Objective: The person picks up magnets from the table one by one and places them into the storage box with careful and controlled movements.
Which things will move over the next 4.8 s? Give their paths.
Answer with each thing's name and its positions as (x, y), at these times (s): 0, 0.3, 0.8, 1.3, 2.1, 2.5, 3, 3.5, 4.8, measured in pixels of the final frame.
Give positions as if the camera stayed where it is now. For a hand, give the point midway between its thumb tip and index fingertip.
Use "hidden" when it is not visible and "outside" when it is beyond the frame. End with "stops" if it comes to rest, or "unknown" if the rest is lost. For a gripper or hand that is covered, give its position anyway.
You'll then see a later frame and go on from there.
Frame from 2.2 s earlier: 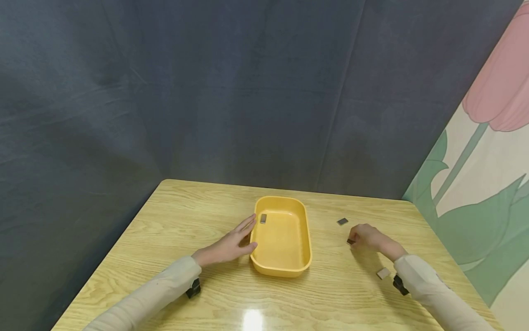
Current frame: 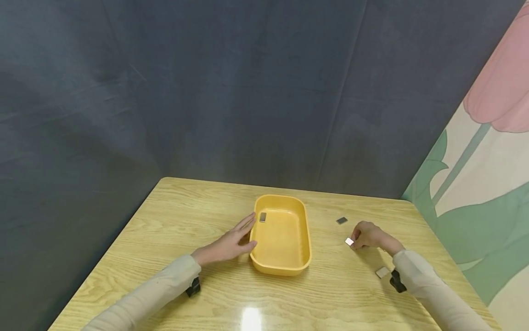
gray rectangular magnet: (350, 242) (351, 241) (349, 242) (347, 243) (347, 240) (344, 238) (342, 236) (340, 235) (328, 230)
right hand: (359, 245) (359, 245) (358, 246) (357, 247) (356, 244) (354, 241) (349, 238) (346, 235) (336, 231)

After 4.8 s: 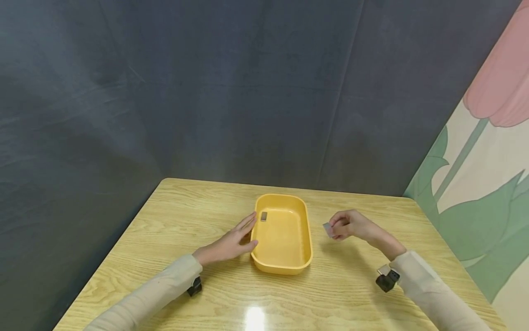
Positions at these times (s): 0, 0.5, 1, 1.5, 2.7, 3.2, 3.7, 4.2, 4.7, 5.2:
gray rectangular magnet: (329, 229) (322, 232) (312, 233) (304, 235) (291, 240) (285, 243) (282, 247) (277, 248) (273, 247) (269, 251)
right hand: (337, 230) (330, 232) (319, 233) (313, 234) (299, 240) (293, 243) (290, 246) (285, 247) (280, 249) (276, 249)

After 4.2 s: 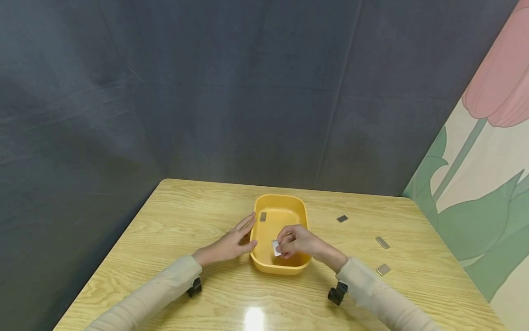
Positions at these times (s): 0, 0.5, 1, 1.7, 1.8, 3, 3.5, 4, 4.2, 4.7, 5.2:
gray rectangular magnet: (276, 248) (272, 248) (268, 251) (264, 255) (263, 256) stops
right hand: (284, 247) (279, 249) (275, 249) (271, 253) stops

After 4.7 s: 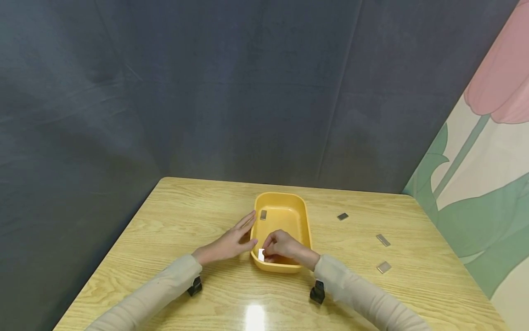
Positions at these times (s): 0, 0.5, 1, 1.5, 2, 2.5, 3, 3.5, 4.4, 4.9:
right hand: (269, 251) (269, 251) (269, 252) (269, 252) (269, 251) (270, 250) (272, 248) (275, 242) (283, 238) (288, 235)

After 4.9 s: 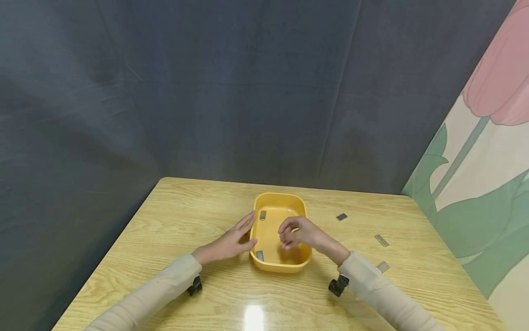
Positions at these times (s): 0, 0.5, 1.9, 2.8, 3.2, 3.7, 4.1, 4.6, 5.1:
right hand: (287, 235) (292, 234) (307, 230) (314, 230) (315, 231) (323, 231) (329, 233) (338, 239) (349, 246)

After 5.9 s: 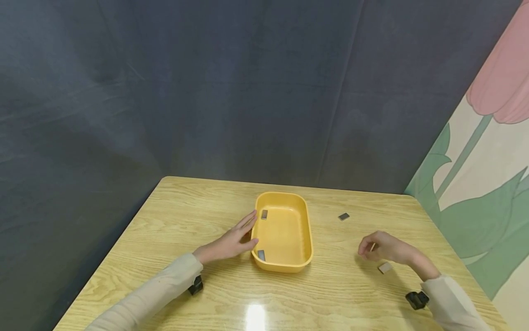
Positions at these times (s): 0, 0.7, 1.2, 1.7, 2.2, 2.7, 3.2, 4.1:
right hand: (367, 256) (377, 260) (385, 265) (390, 272) stops

